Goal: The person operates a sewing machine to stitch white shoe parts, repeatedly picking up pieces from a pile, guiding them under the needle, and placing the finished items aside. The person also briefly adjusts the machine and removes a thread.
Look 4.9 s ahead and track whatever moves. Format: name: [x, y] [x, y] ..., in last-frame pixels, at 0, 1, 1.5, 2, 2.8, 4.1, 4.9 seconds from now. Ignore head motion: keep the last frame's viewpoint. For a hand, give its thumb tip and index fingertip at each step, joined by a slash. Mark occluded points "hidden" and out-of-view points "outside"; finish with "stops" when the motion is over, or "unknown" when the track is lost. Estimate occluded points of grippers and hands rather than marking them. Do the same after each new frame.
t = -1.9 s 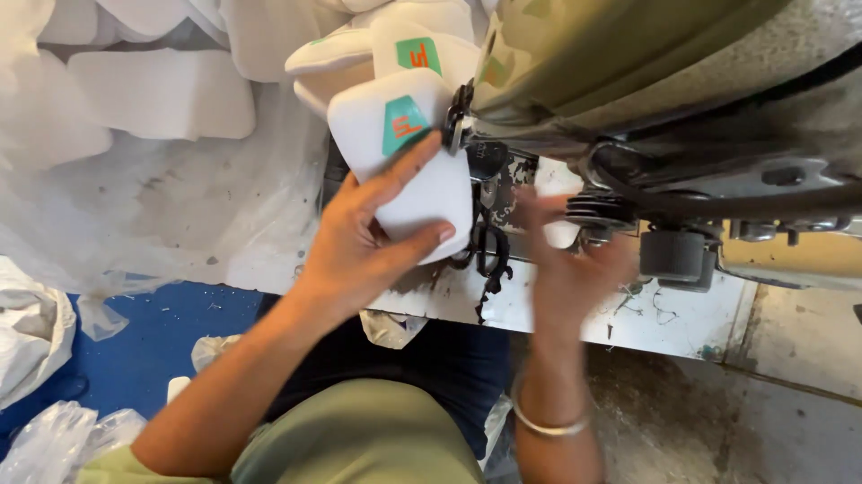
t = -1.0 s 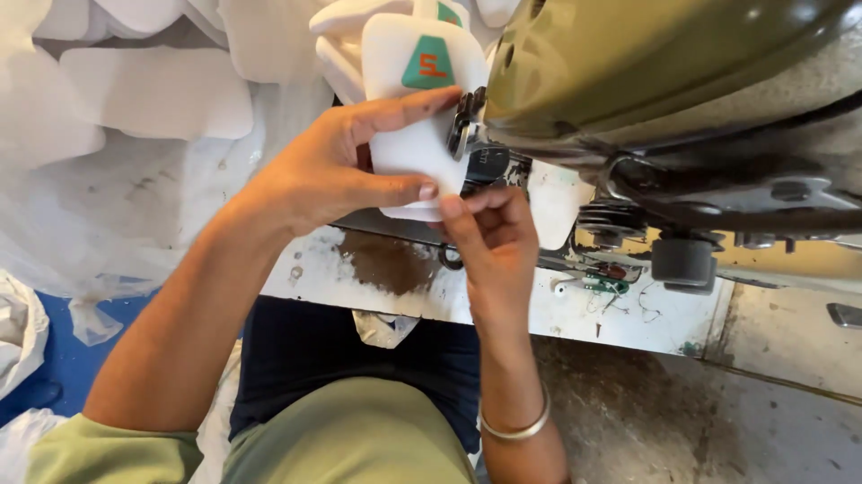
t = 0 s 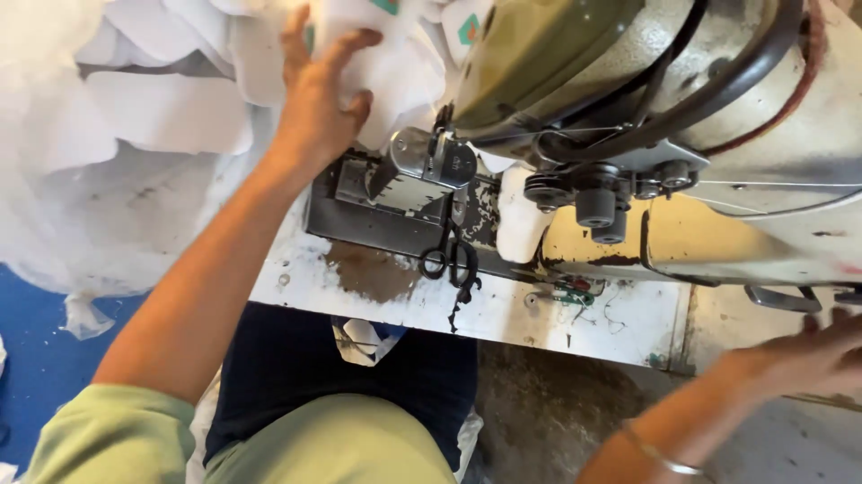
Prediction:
white shoe tongue with green logo: [366, 47] [339, 100] [346, 126] stops
metal bobbin cover plate: [411, 148] [411, 148] [401, 147] [390, 147] [421, 244] [464, 204] [372, 246]
empty metal bobbin: hidden hidden hidden hidden [399, 163] [412, 154] [345, 248]
left hand: [361, 91]/[371, 43] [328, 171]/[328, 127] [380, 132]/[399, 72] [357, 174]/[381, 149] [351, 272]/[328, 272] [411, 182]/[409, 149] [373, 258]/[370, 243]
right hand: [844, 336]/outside [486, 123]/[507, 108] [371, 303]/[377, 301] [371, 292]/[381, 295] [404, 263]/[408, 253] [451, 227]/[450, 222] [649, 252]/[654, 252]

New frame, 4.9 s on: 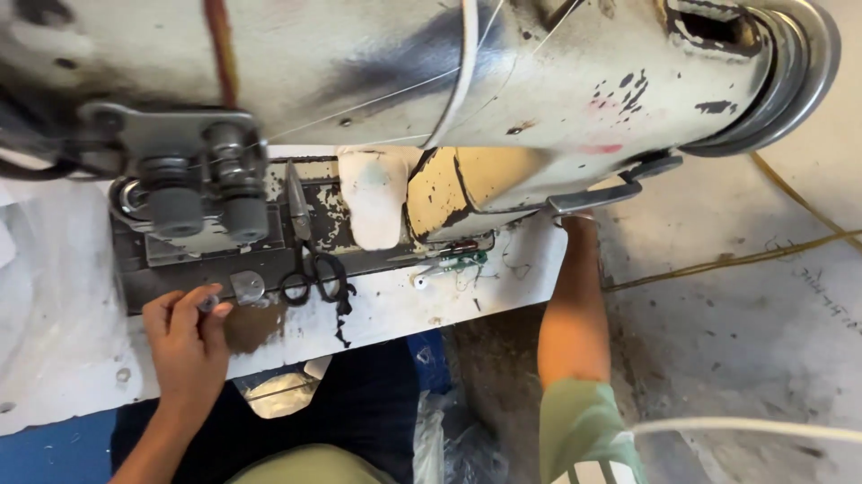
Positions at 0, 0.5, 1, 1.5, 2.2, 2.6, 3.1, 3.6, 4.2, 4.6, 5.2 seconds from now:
empty metal bobbin: [209, 301] [203, 300] [346, 331] [364, 339] hidden hidden hidden hidden hidden hidden hidden
bobbin of white thread: hidden hidden [355, 366] [336, 355] hidden hidden hidden hidden hidden hidden hidden
left hand: [224, 305]/[214, 291] [220, 307]/[209, 292] [316, 332]/[344, 333] [321, 348]/[339, 350] [215, 349]/[231, 324] [214, 345]/[228, 321] [242, 438]/[276, 423] [166, 457]/[195, 447] [269, 420]/[299, 406] [273, 416]/[305, 403] [197, 412]/[224, 406]
right hand: [560, 186]/[567, 184] [547, 190]/[551, 188] [348, 354]/[357, 347] [374, 344]/[371, 332] [563, 193]/[564, 194] [544, 191]/[551, 181] [521, 249]/[524, 245] [561, 210]/[562, 215] [553, 181]/[554, 174] [531, 189]/[531, 181] [553, 234]/[554, 225]

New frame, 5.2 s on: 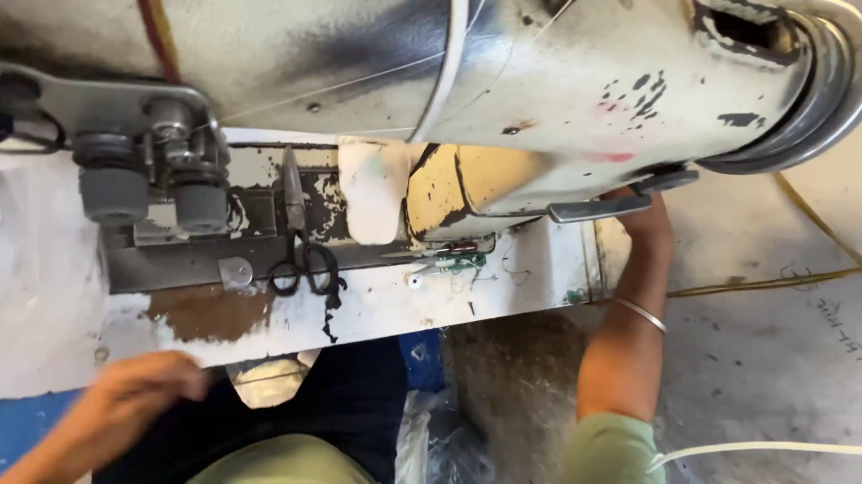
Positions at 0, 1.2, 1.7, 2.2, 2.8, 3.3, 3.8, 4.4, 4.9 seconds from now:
black-handled scissors: [298, 239] [298, 239] [298, 239] [298, 239] [298, 239] [298, 239] [298, 239] [298, 239] [369, 312]
bobbin of white thread: hidden hidden hidden hidden hidden hidden [288, 392] [275, 402] [252, 370]
left hand: [171, 387]/[198, 383] [137, 307]/[146, 300] [132, 321]/[148, 309] [135, 315]/[148, 299] [120, 341]/[133, 344] [32, 452]/[51, 450] [171, 403]/[192, 410] [220, 450]/[243, 436] [194, 422]/[222, 405]
right hand: [550, 228]/[552, 219] [570, 230]/[573, 216] [578, 192]/[584, 175] [554, 147]/[560, 128] [571, 181]/[594, 165] [395, 382]/[408, 390] [307, 409]/[305, 424] [348, 400]/[368, 380] [355, 341]/[345, 351]

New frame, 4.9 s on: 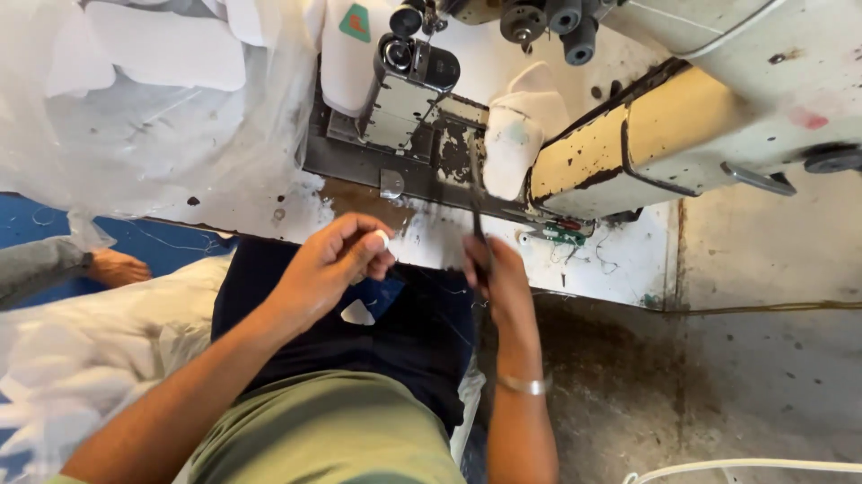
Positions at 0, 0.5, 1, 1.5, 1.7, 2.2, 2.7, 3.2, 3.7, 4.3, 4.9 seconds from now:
black-handled scissors: [478, 229] [443, 274] [476, 186] [452, 146] stops
bobbin of white thread: [381, 239] [387, 202] [360, 93] [404, 23] [403, 47] stops
left hand: [375, 238]/[390, 238] [392, 189]/[404, 191] [358, 63]/[357, 63] outside outside outside outside/[408, 13] outside [379, 57]/[382, 7] [377, 45]/outside [350, 142]/[336, 99]
right hand: [478, 239]/[465, 247] [446, 308]/[474, 283] [454, 214]/[480, 214] [449, 177]/[461, 166] [562, 173]/[564, 165] unknown

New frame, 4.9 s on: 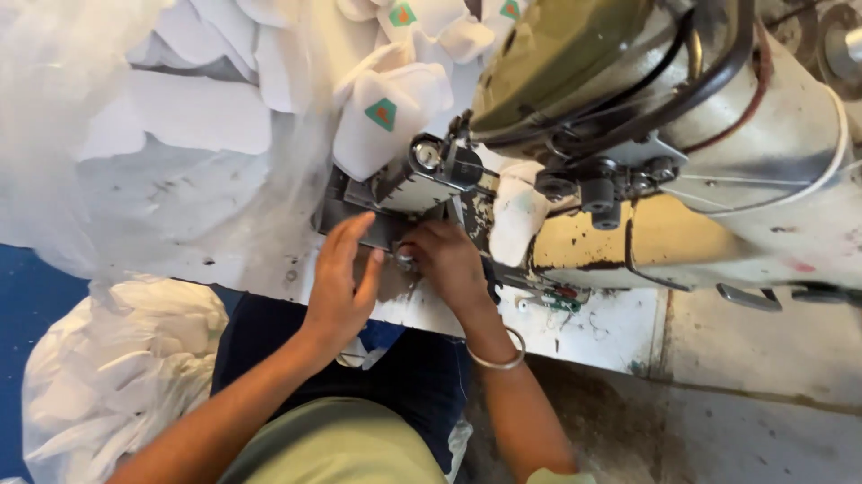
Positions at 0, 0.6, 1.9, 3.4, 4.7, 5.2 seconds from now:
white shoe tongue with green logo: [373, 130] [373, 130] [363, 102] [401, 112] [388, 213] [374, 244]
metal bobbin cover plate: [405, 255] [402, 138] [428, 148] stops
left hand: [381, 252]/[371, 214] [402, 136]/[398, 108] [390, 127]/[346, 66] [398, 109]/[395, 71] [399, 249]/[391, 192] [367, 167]/[322, 107]
right hand: [406, 251]/[399, 233] [393, 262]/[400, 264] [386, 263]/[398, 270] [394, 264]/[405, 267] [470, 196]/[463, 199] [385, 263]/[407, 242]

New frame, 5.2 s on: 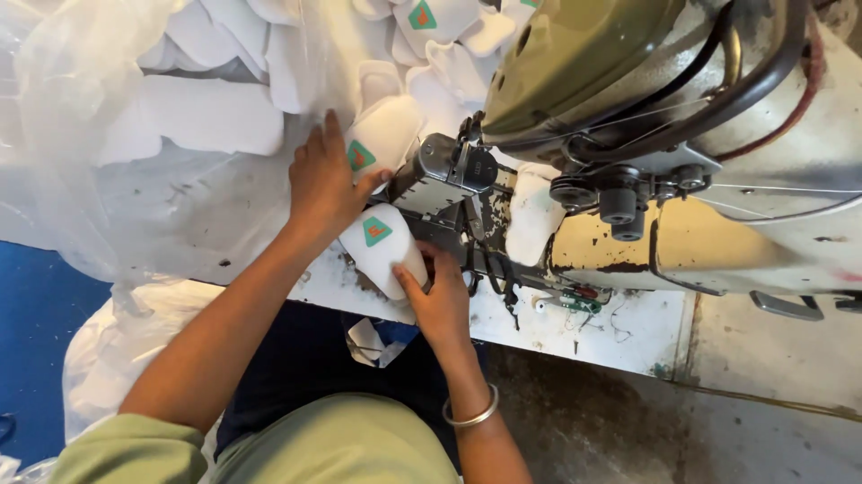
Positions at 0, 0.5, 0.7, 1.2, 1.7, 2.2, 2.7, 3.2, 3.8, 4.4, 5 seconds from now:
white shoe tongue with green logo: [384, 250] [395, 249] [395, 249] [395, 249] [395, 249] [395, 249] [398, 294] [397, 318] [422, 168] [413, 155] [406, 123]
white shoe tongue with green logo: [377, 141] [403, 96] [431, 118] [424, 150] [419, 137] [415, 136] [415, 136] [415, 136] [415, 136] hidden hidden
left hand: [378, 168]/[331, 105] [391, 107]/[371, 58] [427, 126]/[422, 88] [424, 180]/[414, 137] [418, 154]/[415, 113] [380, 169]/[361, 140] [385, 296]/[367, 242] [415, 361]/[426, 326] [444, 221]/[440, 145] [418, 214]/[437, 133] [433, 177]/[431, 103]
right hand: [395, 268]/[419, 246] [424, 260]/[448, 245] [465, 202]/[522, 172] [477, 135]/[460, 134] [549, 181]/[583, 193] [700, 279]/[734, 289] [441, 311]/[456, 285] [443, 326]/[442, 310] [530, 215]/[558, 217] [638, 269]/[637, 273] [457, 178]/[472, 200]

